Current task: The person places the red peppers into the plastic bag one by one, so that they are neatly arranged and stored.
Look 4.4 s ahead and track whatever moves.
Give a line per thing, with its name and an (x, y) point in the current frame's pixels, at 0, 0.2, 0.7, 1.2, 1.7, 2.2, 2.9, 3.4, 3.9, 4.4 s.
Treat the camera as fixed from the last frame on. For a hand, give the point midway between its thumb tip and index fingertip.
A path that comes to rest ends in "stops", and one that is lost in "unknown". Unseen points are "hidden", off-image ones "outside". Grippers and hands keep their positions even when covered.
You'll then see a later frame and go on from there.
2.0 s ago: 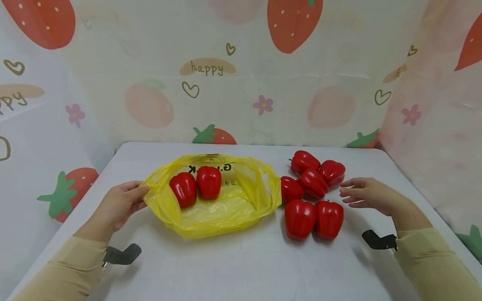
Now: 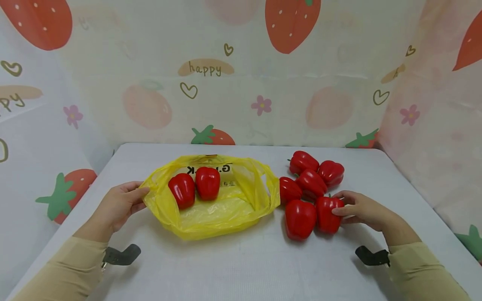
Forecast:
red bell pepper: (329, 215) (331, 212) (339, 199) (332, 184) (308, 170) (277, 161) (242, 165) (233, 174) (232, 178) (233, 180)
right hand: (322, 201) (325, 199) (332, 188) (326, 174) (303, 161) (274, 155) (240, 158) (232, 165) (231, 170) (231, 171)

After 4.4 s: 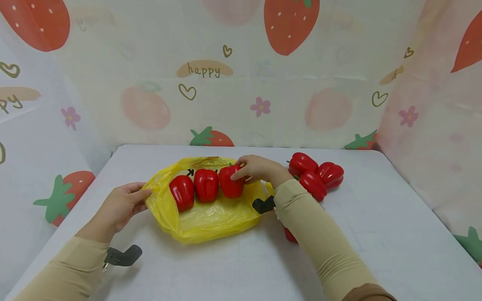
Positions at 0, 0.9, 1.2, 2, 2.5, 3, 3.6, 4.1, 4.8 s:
red bell pepper: (290, 236) (290, 236) (290, 236) (290, 236) (290, 236) (290, 236) (290, 236) (290, 236) (301, 228)
right hand: (230, 173) (228, 174) (230, 174) (237, 168) (249, 157) (271, 159) (294, 178) (300, 199) (295, 211)

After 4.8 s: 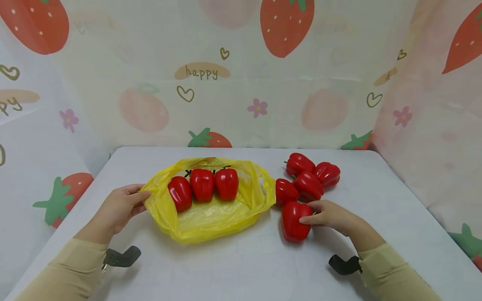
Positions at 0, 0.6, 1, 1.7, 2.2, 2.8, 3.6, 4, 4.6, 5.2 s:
red bell pepper: (297, 222) (297, 222) (299, 223) (314, 198) (307, 180) (282, 165) (227, 168) (205, 176) (191, 193) (185, 203)
right hand: (293, 211) (293, 212) (295, 212) (310, 191) (301, 173) (279, 161) (228, 163) (208, 170) (193, 185) (189, 195)

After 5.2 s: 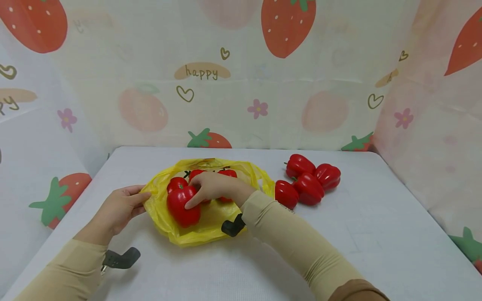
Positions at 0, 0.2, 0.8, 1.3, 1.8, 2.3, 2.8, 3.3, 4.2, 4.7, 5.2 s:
red bell pepper: (184, 205) (183, 206) (182, 219) stops
right hand: (188, 196) (188, 197) (187, 207) (189, 208) (190, 210) (192, 205) (203, 192) (222, 176) (269, 171) (274, 176) (274, 182)

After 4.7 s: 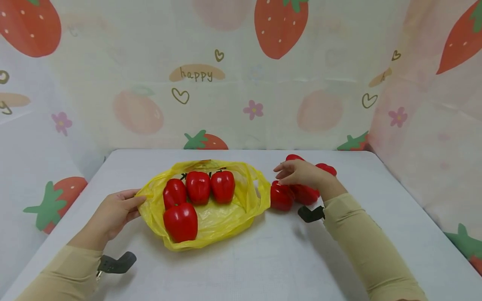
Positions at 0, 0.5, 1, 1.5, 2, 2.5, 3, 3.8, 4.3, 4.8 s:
red bell pepper: (281, 196) (281, 197) (282, 202) (284, 207) (285, 215) (285, 219) (284, 220) (283, 222) (286, 216) (293, 199)
right hand: (270, 176) (270, 182) (273, 188) (280, 194) (283, 202) (283, 209) (279, 209) (280, 211) (283, 206) (289, 191)

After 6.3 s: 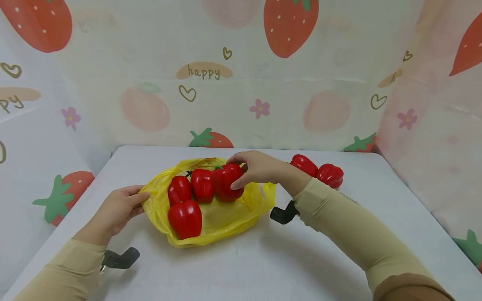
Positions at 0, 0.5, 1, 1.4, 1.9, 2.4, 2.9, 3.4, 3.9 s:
red bell pepper: (228, 182) (218, 193) (215, 207) (214, 213) stops
right hand: (227, 175) (216, 187) (214, 199) (214, 205) (213, 208) (212, 207) (218, 201) (230, 185) (252, 169)

